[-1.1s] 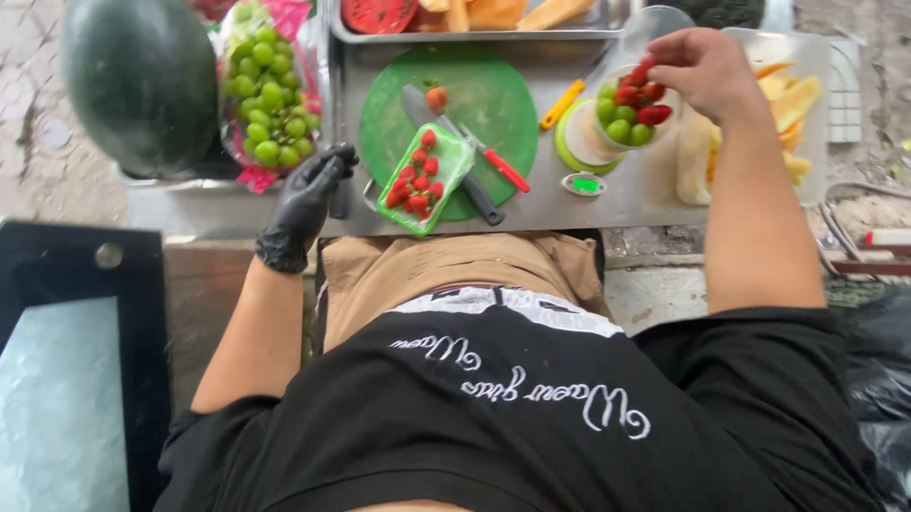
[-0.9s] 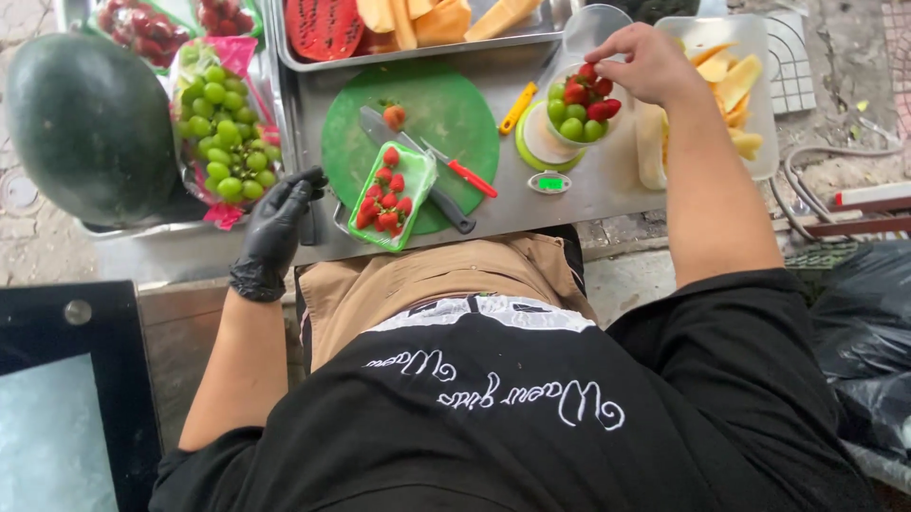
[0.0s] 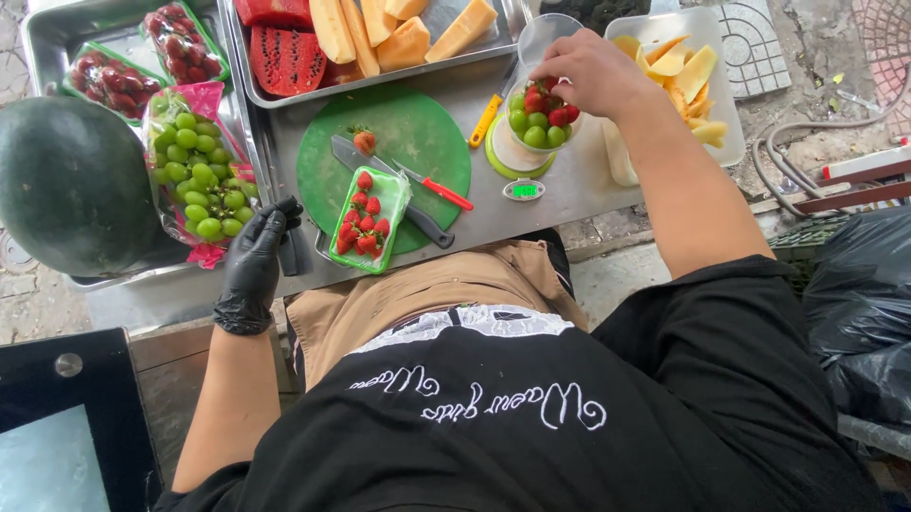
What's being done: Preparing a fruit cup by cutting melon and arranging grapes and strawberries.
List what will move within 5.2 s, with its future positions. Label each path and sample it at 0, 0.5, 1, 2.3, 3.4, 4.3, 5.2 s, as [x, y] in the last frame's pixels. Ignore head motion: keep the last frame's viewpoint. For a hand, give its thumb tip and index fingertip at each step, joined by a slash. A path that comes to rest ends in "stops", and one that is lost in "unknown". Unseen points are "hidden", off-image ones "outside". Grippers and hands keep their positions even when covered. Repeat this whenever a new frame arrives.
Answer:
left hand: [278, 217]/[290, 203] [281, 219]/[291, 204] [281, 222]/[291, 206] [288, 227]/[298, 212] [289, 227]/[300, 213] stops
right hand: [558, 91]/[534, 77] [560, 90]/[535, 79] [567, 92]/[568, 78] [549, 102]/[571, 88] [572, 103]/[570, 93] [554, 120]/[560, 102] [570, 91]/[572, 76]

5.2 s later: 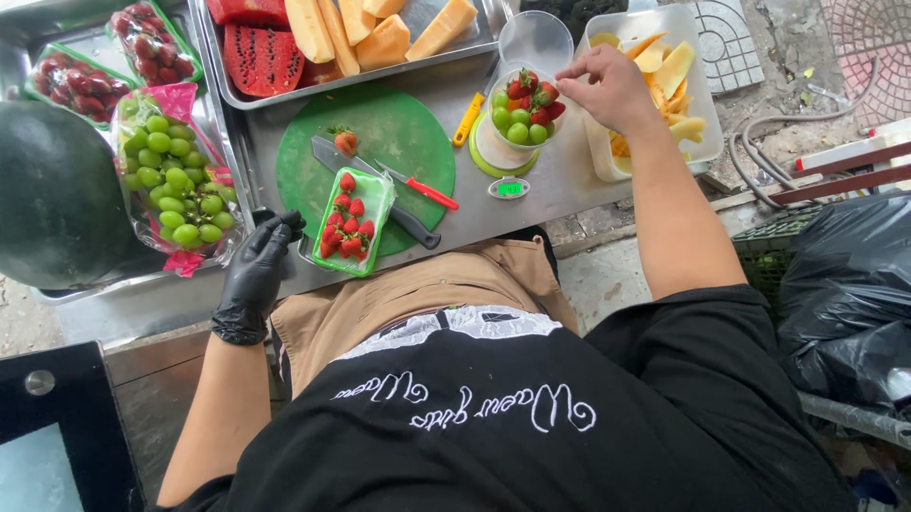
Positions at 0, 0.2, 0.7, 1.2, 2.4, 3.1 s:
right hand: [559, 92]/[560, 77] [551, 109]/[548, 82] [521, 108]/[517, 85] [516, 108]/[520, 85] [558, 124]/[557, 101] [560, 114]/[569, 100]

